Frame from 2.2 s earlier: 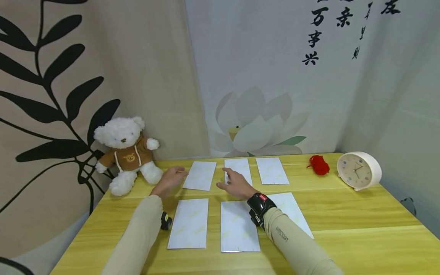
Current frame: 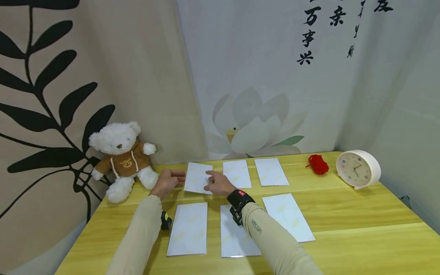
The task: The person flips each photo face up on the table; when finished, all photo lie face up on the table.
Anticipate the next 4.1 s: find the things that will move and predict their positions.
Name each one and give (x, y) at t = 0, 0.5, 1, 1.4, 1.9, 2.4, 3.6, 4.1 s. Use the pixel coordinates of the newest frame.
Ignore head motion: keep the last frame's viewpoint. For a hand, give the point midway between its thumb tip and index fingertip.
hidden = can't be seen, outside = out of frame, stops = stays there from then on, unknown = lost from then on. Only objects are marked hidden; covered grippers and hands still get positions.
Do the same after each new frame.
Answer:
succulent bowl photo: (199, 178) (199, 177) (202, 174) (200, 165) (197, 167) (198, 170) (197, 176) (197, 178)
left hand: (179, 177) (184, 177) (185, 171) (183, 160) (178, 160) (180, 166) (180, 178) (183, 171)
right hand: (201, 180) (200, 182) (206, 168) (211, 156) (208, 161) (207, 168) (204, 177) (208, 171)

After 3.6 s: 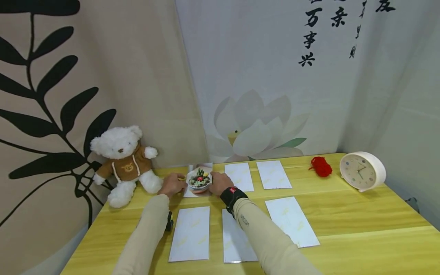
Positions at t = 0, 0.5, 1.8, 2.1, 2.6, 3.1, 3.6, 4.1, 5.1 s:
sunflower photo: (239, 176) (239, 176) (238, 176) (239, 175) (239, 172) (238, 167) (237, 176) (234, 180) (228, 158)
left hand: (182, 181) (185, 174) (216, 167) (223, 166) (230, 164) (232, 162) (224, 158) (230, 164) (213, 155)
right hand: (206, 180) (209, 174) (231, 170) (227, 167) (229, 164) (239, 159) (242, 163) (237, 164) (242, 152)

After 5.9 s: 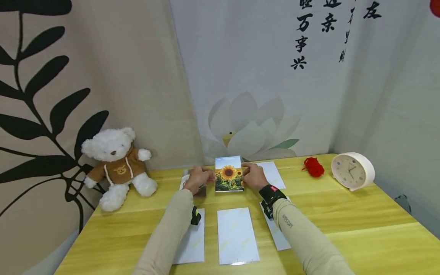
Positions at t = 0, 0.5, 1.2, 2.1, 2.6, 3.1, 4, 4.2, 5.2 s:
fruit tart photo: (271, 174) (271, 174) (271, 174) (271, 174) (266, 175) (265, 175) (265, 173) (269, 164) (258, 161)
left hand: (210, 173) (209, 179) (212, 181) (235, 169) (248, 172) (251, 176) (257, 174) (256, 168) (240, 151)
right hand: (238, 171) (237, 175) (235, 172) (261, 166) (270, 173) (269, 176) (267, 174) (273, 162) (273, 161)

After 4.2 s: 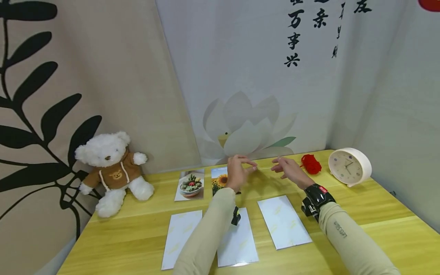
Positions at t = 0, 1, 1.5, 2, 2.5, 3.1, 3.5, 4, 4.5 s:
fruit tart photo: (265, 163) (254, 161) (255, 164) (261, 165) (258, 172) (256, 175) stops
left hand: (253, 167) (236, 151) (235, 156) (239, 164) (238, 169) (237, 171) (238, 169) (197, 183) (160, 221)
right hand: (270, 161) (270, 160) (264, 160) (270, 161) (266, 167) (263, 167) (266, 168) (253, 172) (211, 218)

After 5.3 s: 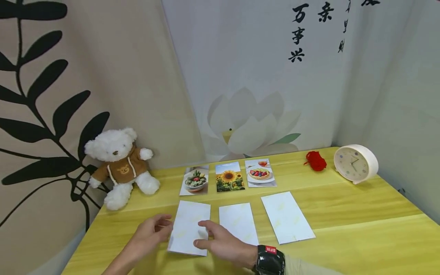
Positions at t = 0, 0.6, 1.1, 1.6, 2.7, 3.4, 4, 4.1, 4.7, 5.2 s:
green monstera leaf photo: (190, 228) (194, 222) (195, 219) (197, 212) (189, 206) (187, 208) (188, 217) (187, 220) (188, 225) (191, 224)
left hand: (170, 220) (183, 212) (187, 203) (181, 203) (172, 194) (170, 199) (168, 213) (169, 215) (171, 219) (173, 221)
right hand: (191, 231) (185, 214) (186, 208) (192, 202) (209, 188) (202, 203) (200, 212) (200, 214) (199, 221) (198, 221)

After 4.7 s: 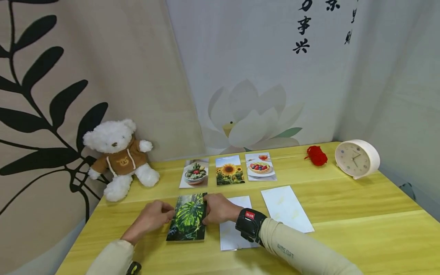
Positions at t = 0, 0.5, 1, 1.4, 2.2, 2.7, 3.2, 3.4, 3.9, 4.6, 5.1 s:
green monstera leaf photo: (188, 218) (191, 217) (197, 213) stops
croissant and coffee photo: (236, 225) (236, 225) (236, 225) (236, 225) (239, 220) (240, 215) (239, 206) (236, 196) (236, 184) (234, 181) (235, 196)
left hand: (171, 211) (172, 213) (208, 214) (218, 217) (218, 219) (220, 210) (218, 199) (214, 193) (212, 183) (211, 179) (214, 193)
right hand: (199, 213) (197, 213) (225, 202) (243, 217) (240, 216) (242, 211) (249, 204) (249, 198) (252, 195) (244, 183) (240, 192)

